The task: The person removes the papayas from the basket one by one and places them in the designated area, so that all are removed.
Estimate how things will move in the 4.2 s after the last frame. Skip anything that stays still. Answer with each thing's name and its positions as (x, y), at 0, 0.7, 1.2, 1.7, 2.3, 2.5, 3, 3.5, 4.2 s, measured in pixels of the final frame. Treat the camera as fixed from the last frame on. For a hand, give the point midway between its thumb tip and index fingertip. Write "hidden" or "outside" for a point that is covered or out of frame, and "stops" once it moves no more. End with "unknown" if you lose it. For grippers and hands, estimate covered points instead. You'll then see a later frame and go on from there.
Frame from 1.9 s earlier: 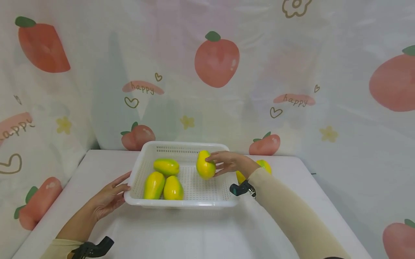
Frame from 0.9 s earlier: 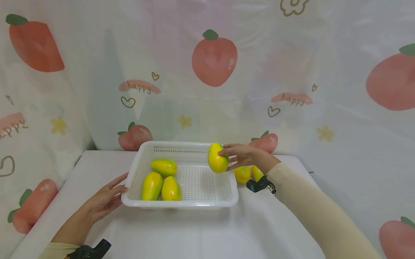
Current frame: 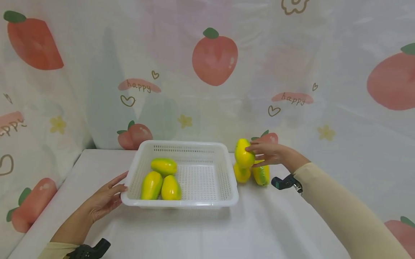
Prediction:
yellow-green papaya: (244, 154) (262, 155) (273, 157) (279, 161) (281, 168) (280, 170) (280, 173) stops
right hand: (255, 146) (272, 149) (282, 152) (288, 157) (291, 164) (291, 166) (291, 169) (291, 170) (288, 160)

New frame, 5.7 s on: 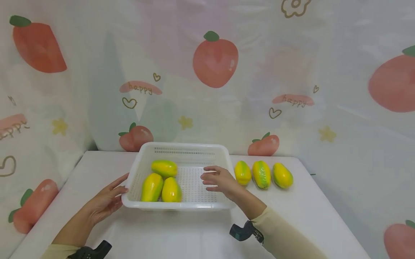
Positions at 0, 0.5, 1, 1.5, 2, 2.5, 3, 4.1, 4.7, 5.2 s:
yellow-green papaya: (171, 191) (171, 191) (171, 191) (172, 191) (172, 191) (172, 191) (172, 190) (179, 187) (195, 187) (202, 186)
right hand: (210, 172) (197, 180) (188, 183) (184, 185) (181, 187) (181, 187) (182, 186) (190, 181) (206, 181) (213, 179)

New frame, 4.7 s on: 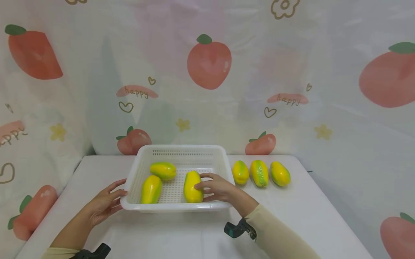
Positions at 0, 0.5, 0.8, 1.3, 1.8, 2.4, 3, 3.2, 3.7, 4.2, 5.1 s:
yellow-green papaya: (193, 187) (200, 186) (205, 184) (211, 184) (221, 183) (239, 180) (247, 185) (248, 187) (249, 193) (249, 199) (249, 201)
right hand: (204, 181) (211, 179) (215, 177) (222, 176) (233, 174) (251, 173) (259, 178) (260, 180) (261, 187) (261, 193) (260, 195)

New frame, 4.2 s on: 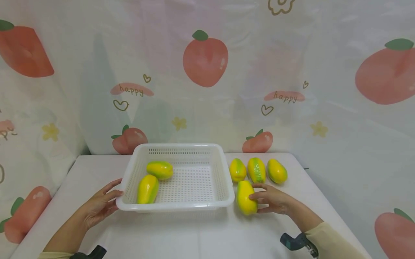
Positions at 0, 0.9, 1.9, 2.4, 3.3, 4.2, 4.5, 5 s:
right hand: (258, 191) (258, 193) (262, 185) (246, 157) (183, 148) (168, 161) stops

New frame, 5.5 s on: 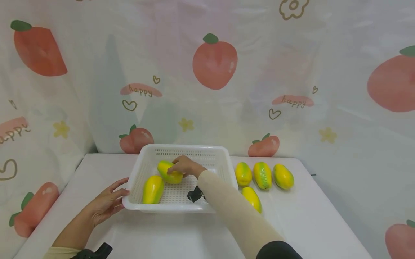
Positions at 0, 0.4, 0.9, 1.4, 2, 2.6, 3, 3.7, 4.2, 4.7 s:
yellow-green papaya: (170, 173) (172, 173) (180, 177) (188, 177) (199, 173) (203, 172) (209, 171) (222, 167) (229, 173) (241, 178)
right hand: (178, 168) (181, 170) (189, 173) (196, 174) (208, 169) (212, 170) (217, 168) (231, 165) (238, 171) (251, 175)

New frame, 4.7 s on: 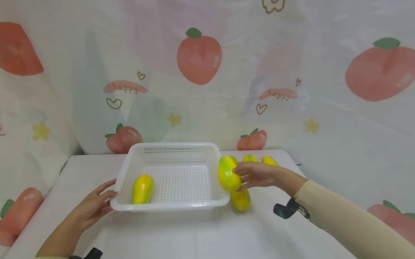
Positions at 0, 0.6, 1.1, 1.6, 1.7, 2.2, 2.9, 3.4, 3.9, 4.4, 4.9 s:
yellow-green papaya: (229, 173) (241, 176) (251, 181) (259, 186) (260, 187) (261, 190) (260, 194) stops
right hand: (239, 170) (252, 170) (261, 176) (268, 182) (269, 183) (270, 187) (269, 191) (271, 189) (272, 174) (249, 158) (231, 162)

